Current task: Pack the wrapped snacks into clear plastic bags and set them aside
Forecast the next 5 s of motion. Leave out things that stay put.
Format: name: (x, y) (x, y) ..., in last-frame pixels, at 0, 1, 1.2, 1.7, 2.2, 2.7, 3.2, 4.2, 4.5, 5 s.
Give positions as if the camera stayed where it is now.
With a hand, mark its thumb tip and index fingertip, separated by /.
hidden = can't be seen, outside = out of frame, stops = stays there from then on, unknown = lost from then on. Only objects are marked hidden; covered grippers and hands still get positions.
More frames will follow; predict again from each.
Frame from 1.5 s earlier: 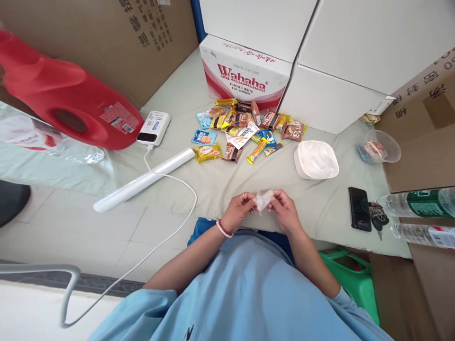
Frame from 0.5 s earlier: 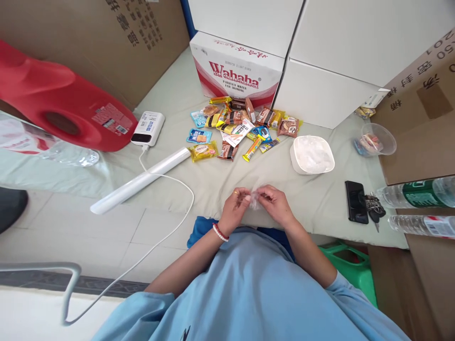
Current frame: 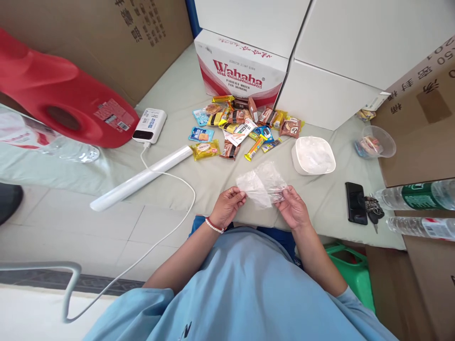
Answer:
clear plastic wrap sheet: (262, 186) (268, 191) (267, 192) (263, 203) (259, 209) (253, 195) (246, 192) (253, 191) stops
bunch of yellow snack bars: (255, 148) (255, 148) (255, 148) (255, 148) (255, 148) (255, 148) (255, 148) (255, 148) (255, 148) (255, 133)
left hand: (246, 193)/(241, 193) (233, 195)/(227, 189) (231, 194)/(225, 189) (246, 205)/(246, 204) (256, 208)/(251, 202) (221, 188)/(220, 195) (208, 193)/(201, 189) (235, 192)/(231, 176) stops
right hand: (284, 190)/(286, 191) (303, 184)/(304, 187) (302, 186)/(303, 188) (273, 195)/(272, 206) (259, 208)/(261, 214) (285, 212)/(283, 214) (279, 180)/(280, 172) (275, 148)/(268, 146) (275, 147)/(272, 145) (257, 142)/(258, 136)

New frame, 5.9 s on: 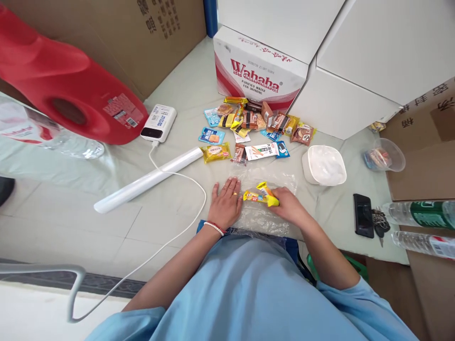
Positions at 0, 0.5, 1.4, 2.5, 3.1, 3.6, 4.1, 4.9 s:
clear plastic wrap sheet: (264, 204) (264, 204) (264, 204) (259, 198) (256, 192) (250, 194) (250, 200) (253, 205)
left hand: (242, 197)/(243, 180) (242, 197)/(242, 181) (237, 197)/(241, 184) (222, 210)/(226, 210) (236, 192)/(241, 186) (252, 201)/(254, 199) (204, 168)/(208, 168) (231, 199)/(228, 198)
right hand: (271, 204)/(270, 200) (264, 212)/(258, 200) (255, 204)/(254, 190) (288, 213)/(282, 213) (268, 177)/(267, 167) (262, 196)/(259, 196) (260, 208)/(250, 205) (262, 214)/(255, 209)

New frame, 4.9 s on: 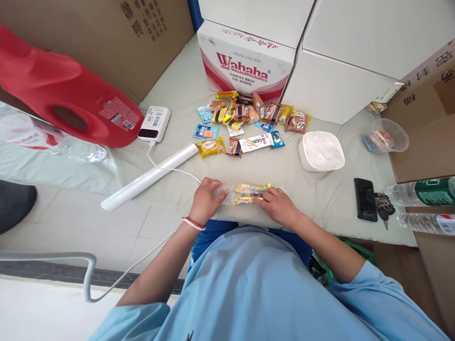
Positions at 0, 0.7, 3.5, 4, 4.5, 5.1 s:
clear plastic wrap sheet: (247, 193) (257, 191) hidden (387, 137) stops
bunch of yellow snack bars: (252, 193) (255, 191) hidden (387, 137) stops
clear plastic wrap sheet: hidden hidden hidden (347, 144) (330, 163) (282, 185)
left hand: (227, 191)/(225, 190) (256, 204)/(260, 194) (239, 193)/(244, 189) (239, 192)/(244, 190) (242, 192)/(245, 190) (282, 188)/(275, 191)
right hand: (260, 203)/(253, 199) (278, 190)/(277, 188) unknown

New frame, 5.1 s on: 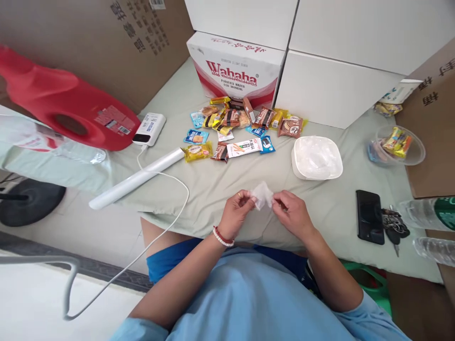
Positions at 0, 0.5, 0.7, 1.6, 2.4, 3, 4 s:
clear plastic wrap sheet: (262, 195) (261, 212) (257, 214) (246, 206) (240, 223) (245, 211) (245, 210)
left hand: (260, 199)/(255, 201) (247, 218)/(239, 217) (244, 219)/(236, 220) (227, 213)/(223, 208) (225, 194)/(227, 199) (227, 196)/(233, 214) (211, 210)/(206, 206)
right hand: (273, 202)/(271, 205) (282, 204)/(281, 204) (279, 206)/(278, 211) (267, 215)/(272, 219) (250, 233)/(252, 204) (263, 204)/(265, 205) (286, 204)/(289, 203)

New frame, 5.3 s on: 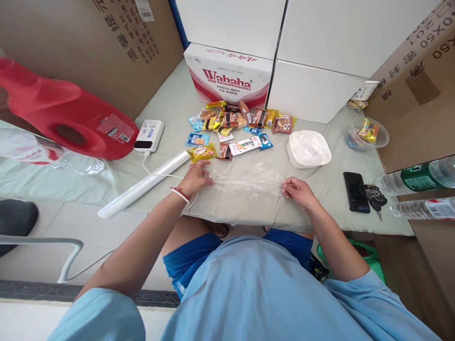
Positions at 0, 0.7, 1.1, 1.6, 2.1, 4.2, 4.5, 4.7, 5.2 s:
clear plastic wrap sheet: (247, 188) (257, 189) (250, 187) (256, 190) (250, 189) (244, 193) stops
white snack packet: (225, 136) (225, 136) (225, 136) (225, 136) (225, 136) (221, 137) (248, 137) (274, 150) (243, 199)
left hand: (215, 182)/(210, 165) (243, 189)/(235, 190) (216, 199)/(211, 193) (232, 195)/(238, 190) (233, 193)/(234, 188) (230, 195)/(229, 179) stops
right hand: (280, 185)/(283, 186) (280, 186)/(282, 186) (284, 186)/(286, 186) (291, 190)/(289, 189) (259, 219)/(255, 221) (223, 134)/(229, 130) (257, 145)/(262, 144) (272, 165)/(274, 168) (255, 209)/(245, 192)

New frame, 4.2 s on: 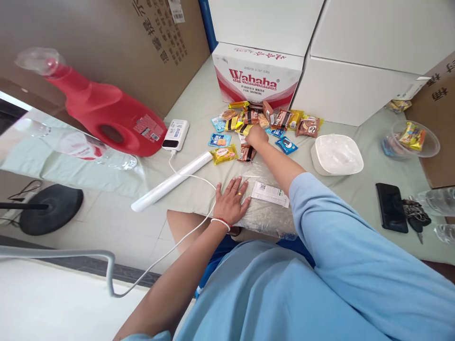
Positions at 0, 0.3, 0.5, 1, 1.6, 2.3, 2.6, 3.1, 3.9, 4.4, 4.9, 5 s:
clear plastic wrap sheet: (267, 204) (267, 204) (267, 204) (267, 204) (267, 204) (267, 204) (268, 202) (271, 189) (270, 190) (270, 195) (282, 196) (285, 196)
white snack packet: (271, 194) (271, 194) (271, 194) (271, 194) (271, 194) (271, 194) (271, 194) (271, 194) (279, 198) (269, 198) (283, 198) (286, 198)
white snack packet: (242, 138) (272, 140) (300, 155) (263, 204) (263, 192) (266, 193) (273, 193) (273, 193) (274, 193) (265, 191) (277, 191) (280, 192)
left hand: (249, 198)/(249, 182) (249, 198)/(249, 182) (249, 198)/(250, 182) (248, 198)/(249, 182) (249, 198)/(248, 181) (245, 200)/(244, 183) (239, 228)/(248, 212) (236, 184)/(234, 181) (266, 196)/(269, 196) (243, 184)/(233, 175) (275, 195)/(278, 194) (275, 198)/(279, 194)
right hand: (244, 135)/(250, 131) (280, 148)/(285, 148) (296, 170)/(298, 174) (274, 215)/(265, 197) (269, 202)/(267, 186) (272, 204)/(269, 186) (291, 237)/(284, 223) (299, 188)/(296, 189) (277, 188)/(270, 186) (269, 211)/(261, 198) (286, 196)/(276, 195) (296, 192)/(291, 186)

